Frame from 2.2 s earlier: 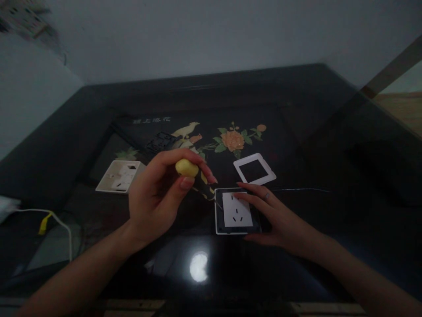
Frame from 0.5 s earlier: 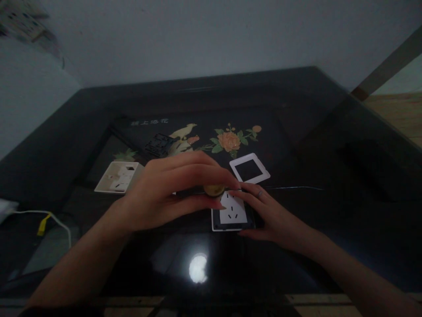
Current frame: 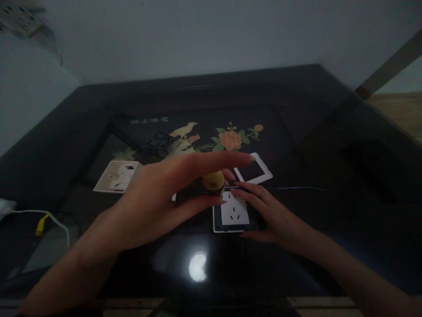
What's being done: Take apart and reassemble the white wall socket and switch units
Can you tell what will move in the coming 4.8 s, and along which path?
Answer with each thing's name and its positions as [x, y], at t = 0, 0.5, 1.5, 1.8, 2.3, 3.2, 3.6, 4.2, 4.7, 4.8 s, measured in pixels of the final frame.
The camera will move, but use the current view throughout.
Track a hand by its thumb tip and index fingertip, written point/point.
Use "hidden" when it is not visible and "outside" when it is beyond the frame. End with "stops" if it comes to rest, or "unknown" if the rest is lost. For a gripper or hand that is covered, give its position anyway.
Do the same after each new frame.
yellow-handled screwdriver: [214, 183] [204, 181] [215, 180] [207, 185] [212, 185] [210, 188] [206, 182] [206, 183] [214, 189] [215, 191]
left hand: [224, 203]/[244, 163] [211, 196]/[237, 146] [211, 190]/[239, 157] [221, 195]/[234, 172] [222, 196]/[232, 170] [220, 199]/[240, 171] [209, 193]/[230, 152] [216, 198]/[228, 170] [223, 200]/[246, 172] [226, 204]/[249, 169]

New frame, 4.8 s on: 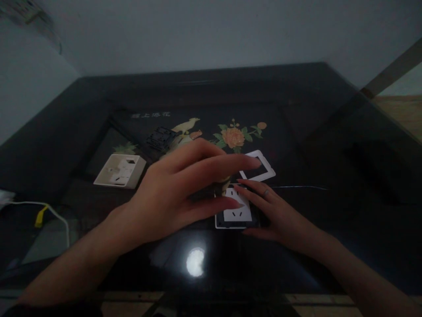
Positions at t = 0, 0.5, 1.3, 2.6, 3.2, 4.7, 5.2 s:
yellow-handled screwdriver: [222, 184] [225, 185] [218, 178] [221, 175] [217, 177] [220, 178] [216, 181]
left hand: [233, 198]/[260, 162] [233, 201]/[251, 169] [217, 189]/[249, 148] [230, 189]/[243, 158] [215, 191]/[250, 149] [221, 188]/[247, 151] [216, 192]/[243, 146]

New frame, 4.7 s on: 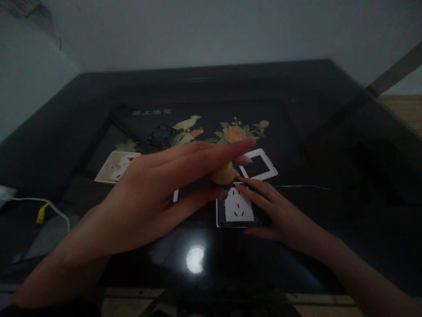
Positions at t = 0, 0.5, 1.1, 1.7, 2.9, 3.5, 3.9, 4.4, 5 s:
yellow-handled screwdriver: [223, 177] [219, 180] [217, 176] [217, 176] [239, 181] [223, 198] [224, 183] [224, 181] [213, 183]
left hand: [224, 187]/[252, 149] [219, 191]/[248, 144] [229, 191]/[252, 149] [229, 196]/[251, 150] [227, 195]/[268, 163] [230, 205]/[257, 185] [222, 192]/[260, 150] [219, 188]/[254, 155] [228, 203]/[245, 153]

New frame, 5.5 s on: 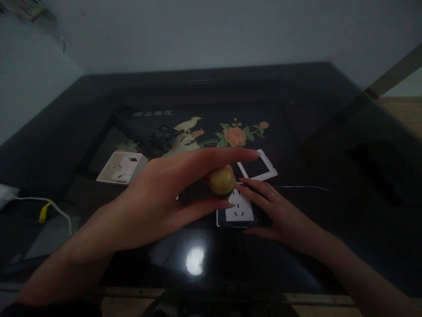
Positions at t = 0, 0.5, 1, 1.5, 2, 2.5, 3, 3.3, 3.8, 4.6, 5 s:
yellow-handled screwdriver: [222, 182] [204, 151] [216, 159] [225, 165] [226, 165] [216, 175] stops
white and dark grey socket module: [238, 205] [237, 205] [238, 206] [238, 205] [239, 205] [263, 195] [253, 194] [251, 189] [256, 193] [269, 209] [259, 206]
left hand: [227, 200]/[250, 157] [203, 154]/[205, 145] [209, 166]/[213, 156] [219, 176]/[223, 167] [220, 176]/[227, 168] [244, 198]/[257, 185] [241, 199]/[247, 184] [236, 191]/[239, 181] [229, 194]/[245, 184] [191, 160]/[196, 159] [187, 154]/[189, 153]
right hand: [246, 226]/[235, 187] [246, 227]/[234, 188] [247, 228]/[233, 199] [245, 230]/[235, 202] [256, 210]/[235, 200] [273, 195]/[254, 191] [266, 196]/[255, 196] [258, 215]/[256, 184] [267, 202]/[260, 184] [286, 215]/[274, 196] [276, 213]/[267, 198]

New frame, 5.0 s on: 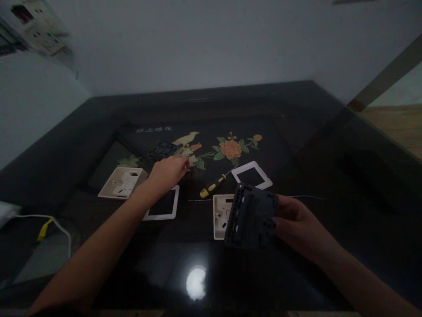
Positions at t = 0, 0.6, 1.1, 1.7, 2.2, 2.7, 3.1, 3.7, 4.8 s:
yellow-handled screwdriver: [213, 186] [213, 186] [213, 186] [213, 186] [213, 186] [213, 186] [217, 180] [258, 205] [198, 166]
white and dark grey socket module: [251, 217] [246, 201] [253, 209] [189, 176] [171, 175] [173, 178] [181, 189] [178, 193] [158, 207]
white square mounting box: [224, 217] [224, 217] [224, 217] [224, 217] [224, 217] [224, 217] [224, 217] [225, 220] [183, 181]
white square mounting box: [123, 182] [123, 182] [123, 182] [123, 182] [123, 182] [123, 182] [123, 182] [123, 182] [131, 179]
white square cover frame: [252, 177] [252, 177] [252, 177] [252, 177] [252, 177] [252, 177] [252, 177] [247, 177] [192, 153]
left hand: [186, 168]/[188, 166] [246, 211]/[242, 194] [250, 223]/[247, 199] [187, 185]/[187, 168] [170, 183]/[167, 167] [171, 187]/[169, 163] [167, 198]/[188, 183] [166, 208]/[187, 187] [147, 180]/[143, 168]
right hand: [266, 223]/[258, 209] [274, 193]/[257, 195] [270, 211]/[262, 200] [254, 198]/[251, 195] [183, 164]/[183, 157] [217, 177]/[211, 173] [224, 170]/[215, 173] [244, 209]/[245, 194] [187, 171]/[185, 162]

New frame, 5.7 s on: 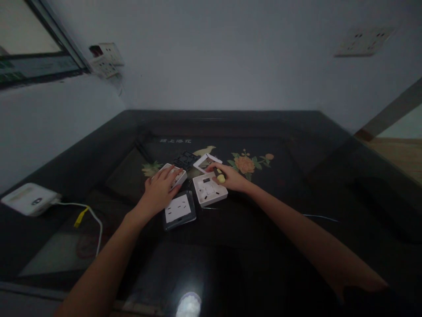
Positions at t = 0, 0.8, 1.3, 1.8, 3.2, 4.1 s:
yellow-handled screwdriver: [220, 174] [226, 186] hidden hidden [224, 181] [224, 181]
left hand: [178, 184]/[182, 171] [177, 182]/[182, 171] [177, 182]/[181, 170] [177, 177]/[178, 167] [248, 257]/[250, 264] [248, 260]/[249, 265]
right hand: [208, 178]/[205, 170] [223, 184]/[222, 174] unknown

